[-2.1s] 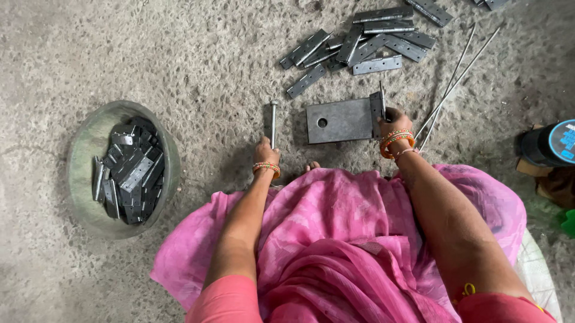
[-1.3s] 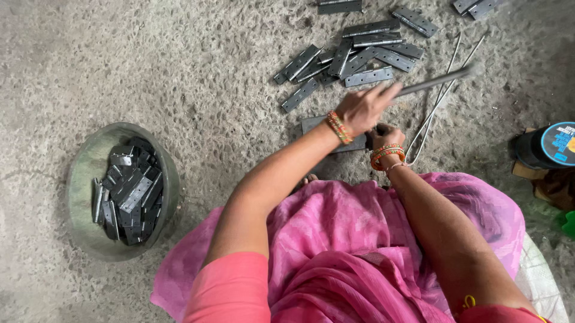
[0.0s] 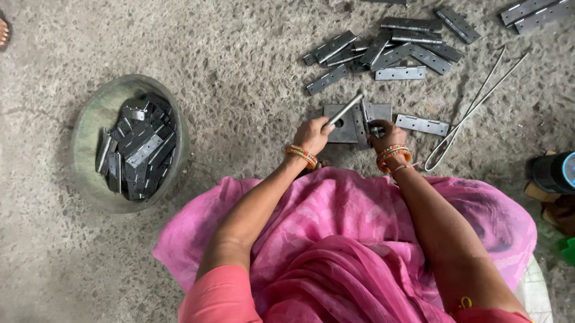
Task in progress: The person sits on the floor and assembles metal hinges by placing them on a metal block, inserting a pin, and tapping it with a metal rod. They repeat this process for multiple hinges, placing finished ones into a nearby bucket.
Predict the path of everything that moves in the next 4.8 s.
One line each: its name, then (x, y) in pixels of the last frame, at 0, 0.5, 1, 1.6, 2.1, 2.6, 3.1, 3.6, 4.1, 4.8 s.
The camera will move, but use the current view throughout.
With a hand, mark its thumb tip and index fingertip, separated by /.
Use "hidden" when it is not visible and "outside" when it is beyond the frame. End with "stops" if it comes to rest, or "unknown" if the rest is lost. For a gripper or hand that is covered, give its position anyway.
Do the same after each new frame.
metal rod with head: (342, 112) (345, 132) (294, 107) (283, 131) (283, 131) (283, 131) (283, 131) (283, 131) (285, 126) (324, 35)
dark metal hinge: (363, 123) (359, 128) (362, 126) (363, 133) (362, 80) (360, 93) (360, 108) (406, 98) (375, 114) (372, 113)
left hand: (336, 122)/(332, 119) (334, 141)/(332, 134) (291, 123)/(287, 125) (355, 120)/(348, 122) (349, 91)/(351, 95) (352, 101)/(351, 103) (357, 105)/(351, 109) (357, 107)/(351, 111) (276, 146)/(274, 139) (311, 85)/(307, 81)
right hand: (365, 133)/(371, 120) (374, 133)/(399, 110) (371, 138)/(392, 123) (377, 133)/(380, 124) (432, 95)/(438, 83) (421, 88)/(425, 72) (424, 94)/(429, 86) (411, 99)/(415, 99) (374, 117)/(376, 116) (372, 119)/(374, 117)

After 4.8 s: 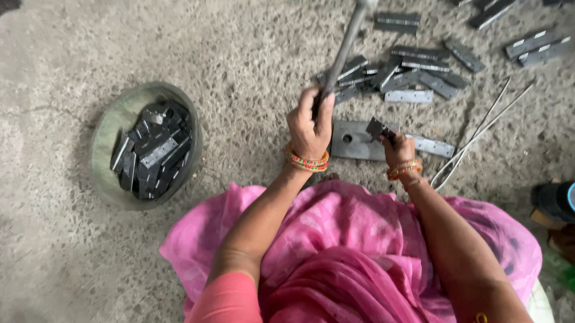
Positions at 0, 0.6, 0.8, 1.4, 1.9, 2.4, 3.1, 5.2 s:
metal rod with head: (341, 56) (370, 112) (356, 68) (368, 83) (370, 128) (386, 104) (374, 127) (290, 144)
dark metal hinge: (380, 131) (380, 132) (378, 131) (379, 132) (381, 137) (380, 135) (381, 137) (190, 122)
left hand: (328, 98)/(324, 95) (355, 134)/(353, 128) (337, 114)/(332, 96) (347, 118)/(342, 108) (355, 143)/(350, 140) (359, 138)/(356, 121) (357, 139)/(354, 125) (213, 125)/(220, 130)
right hand: (379, 137)/(382, 135) (378, 137)/(378, 132) (378, 135)/(378, 130) (378, 136)/(378, 130) (376, 138)/(375, 131) (378, 137)/(378, 132) (377, 138)/(378, 134) (392, 157)/(391, 154)

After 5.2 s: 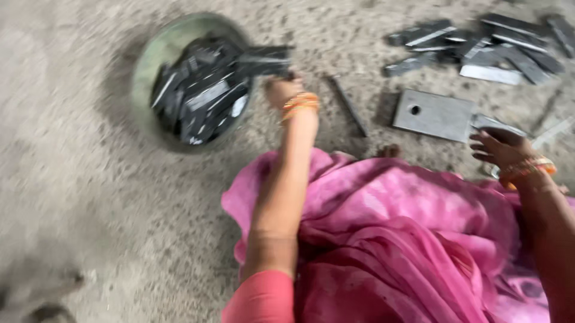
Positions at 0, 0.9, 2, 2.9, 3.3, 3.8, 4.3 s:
dark metal hinge: (407, 65) (406, 68) (440, 119) (464, 131) (466, 127) (546, 118) (572, 116)
dark metal hinge: (473, 46) (473, 46) (473, 46) (473, 46) (473, 46) (480, 38) (460, 48)
left hand: (289, 68)/(294, 75) (358, 56)/(366, 59) (424, 122)/(424, 117) (466, 135)/(463, 128) (479, 124)/(469, 121) (511, 41)/(499, 34) (485, 51)/(474, 37)
right hand: (483, 134)/(477, 131) (412, 65)/(409, 44) (496, 109)/(472, 110) (476, 115)/(461, 124) (492, 118)/(481, 121) outside outside

